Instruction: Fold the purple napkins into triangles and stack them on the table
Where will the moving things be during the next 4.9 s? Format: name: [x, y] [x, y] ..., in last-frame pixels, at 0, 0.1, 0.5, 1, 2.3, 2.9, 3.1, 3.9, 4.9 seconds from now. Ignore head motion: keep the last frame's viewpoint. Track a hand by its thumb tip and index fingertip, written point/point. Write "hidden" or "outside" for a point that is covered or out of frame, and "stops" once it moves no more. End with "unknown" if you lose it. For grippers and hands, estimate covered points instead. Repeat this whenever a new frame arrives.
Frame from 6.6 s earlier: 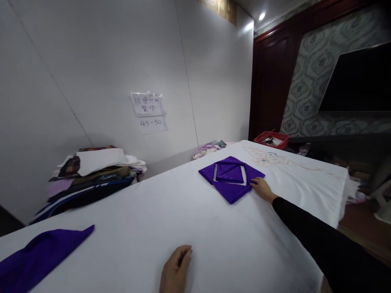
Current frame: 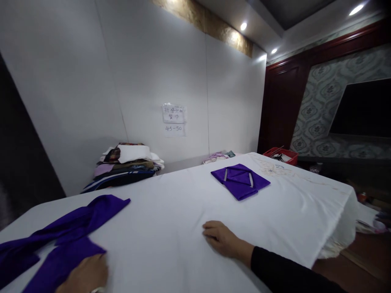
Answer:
purple napkin: hidden [95, 254] [172, 253] [182, 264] [196, 251] [204, 256] [203, 259] [192, 270] [194, 275]
right hand: [208, 239]/[202, 239] [208, 238]/[202, 240] [209, 237]/[204, 229] [187, 257]/[181, 238] [204, 223]/[201, 219] [206, 220]/[204, 216] [202, 230]/[197, 222] [210, 210]/[207, 205] [223, 211]/[222, 195]

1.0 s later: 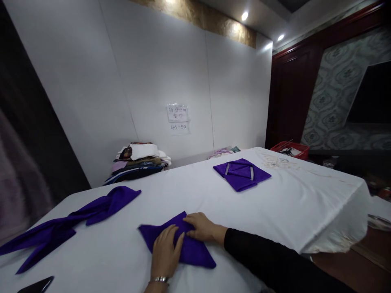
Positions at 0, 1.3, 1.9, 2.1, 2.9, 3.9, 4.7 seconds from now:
purple napkin: [181, 241] [192, 231] [198, 234] [197, 236] [186, 242] [187, 246] [175, 260]
left hand: [181, 235]/[180, 230] [162, 233]/[165, 233] [163, 241]/[165, 245] [165, 240]/[164, 248] [145, 232]/[148, 229] [150, 233]/[155, 234] [131, 277]/[142, 245]
right hand: [186, 236]/[181, 221] [200, 209]/[198, 205] [201, 206]/[200, 203] [197, 214]/[194, 208] [202, 196]/[201, 192] [217, 198]/[216, 185] [204, 240]/[196, 238]

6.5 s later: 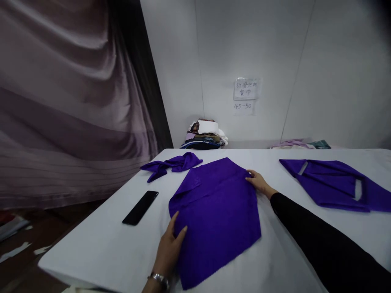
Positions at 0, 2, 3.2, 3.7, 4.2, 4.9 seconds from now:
purple napkin: [215, 215] [245, 190] [239, 225] [241, 226] [239, 213] [236, 200]
left hand: [185, 225]/[179, 213] [190, 190]/[192, 187] [176, 252]/[186, 239] [179, 245]/[184, 247] unknown
right hand: [245, 177]/[244, 171] [314, 197]/[310, 189] [329, 259]/[312, 250] [338, 268]/[319, 251] unknown

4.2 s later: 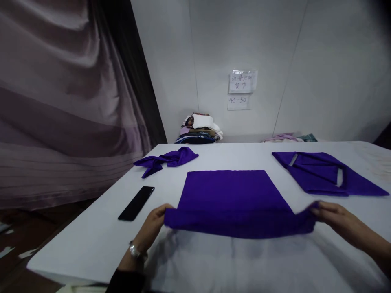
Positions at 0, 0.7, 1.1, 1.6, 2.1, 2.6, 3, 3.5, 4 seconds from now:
purple napkin: [235, 202] [232, 189] [230, 189] [230, 190] [230, 190] [226, 189] stops

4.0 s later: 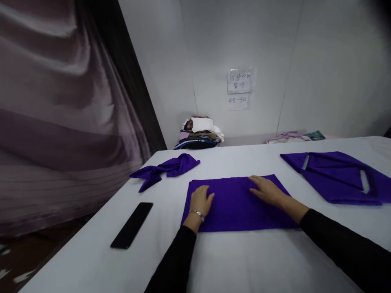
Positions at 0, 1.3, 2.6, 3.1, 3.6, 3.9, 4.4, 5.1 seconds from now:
left hand: [210, 193]/[208, 186] [198, 186]/[189, 182] [220, 195]/[211, 186] [201, 184]/[192, 178] [217, 191]/[208, 183] [224, 215]/[215, 199] [216, 214]/[206, 199] [217, 194]/[211, 185]
right hand: [252, 190]/[247, 179] [230, 196]/[228, 184] [250, 194]/[250, 182] [259, 180]/[261, 172] [261, 183]/[261, 176] [238, 220]/[232, 203] [264, 218]/[260, 199] [244, 200]/[242, 186]

